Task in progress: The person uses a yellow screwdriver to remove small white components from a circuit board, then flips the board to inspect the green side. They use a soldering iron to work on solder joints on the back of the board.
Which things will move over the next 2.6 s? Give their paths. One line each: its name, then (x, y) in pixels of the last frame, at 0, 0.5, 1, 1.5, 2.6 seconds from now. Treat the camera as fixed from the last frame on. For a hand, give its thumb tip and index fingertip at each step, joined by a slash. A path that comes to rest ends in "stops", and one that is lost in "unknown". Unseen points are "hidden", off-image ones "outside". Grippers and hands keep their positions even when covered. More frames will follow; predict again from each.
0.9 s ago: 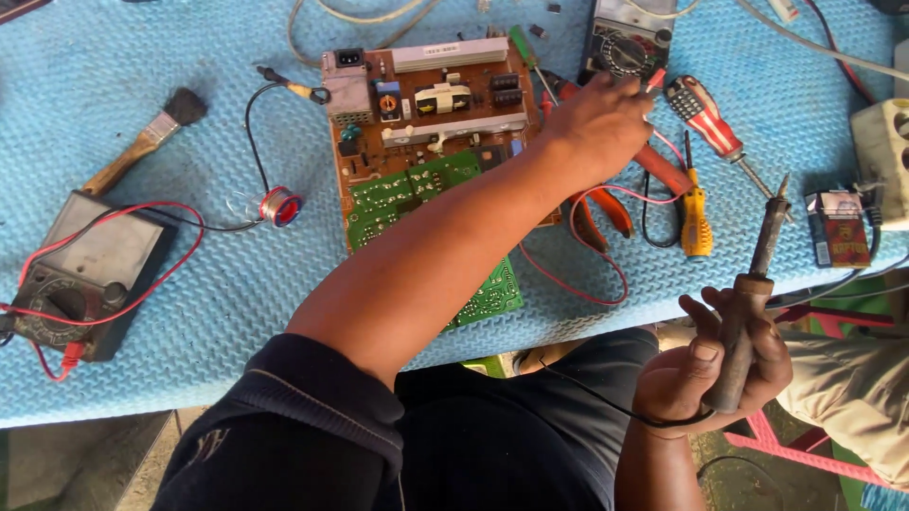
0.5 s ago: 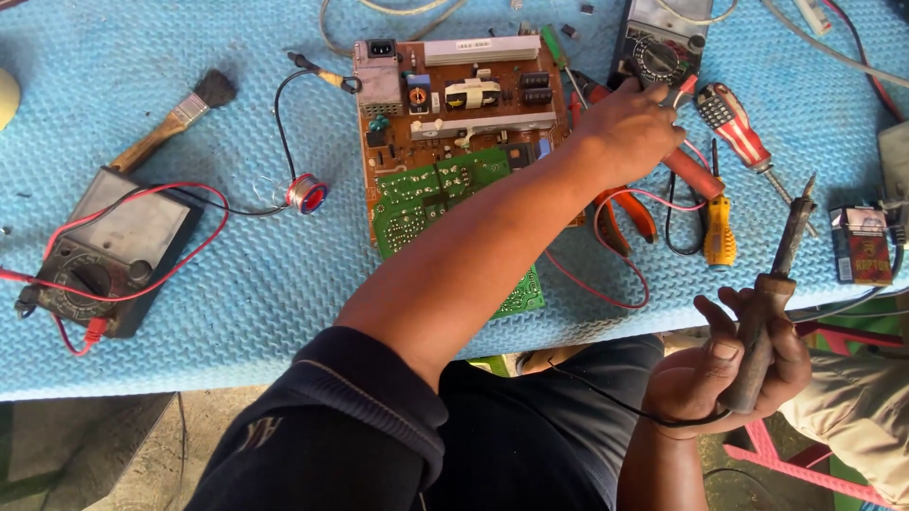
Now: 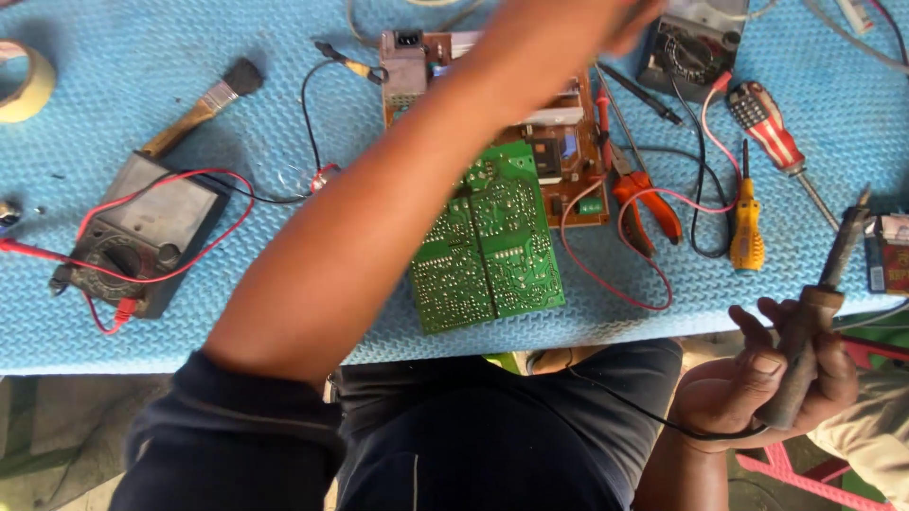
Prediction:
soldering iron with wooden handle: (815, 308) (746, 290) (598, 303) (602, 296) (567, 286)
red and black desoldering pump: (625, 20) (385, 100) (414, 86) (437, 143) (437, 142)
left hand: outside/(617, 8) (405, 23)/(411, 78) (434, 143)/(401, 127) (445, 189)/(413, 177) (445, 189)/(424, 171)
right hand: (776, 360)/(829, 344) (716, 342)/(767, 322) (613, 342)/(627, 300) (613, 339)/(639, 306) (565, 318)/(591, 286)

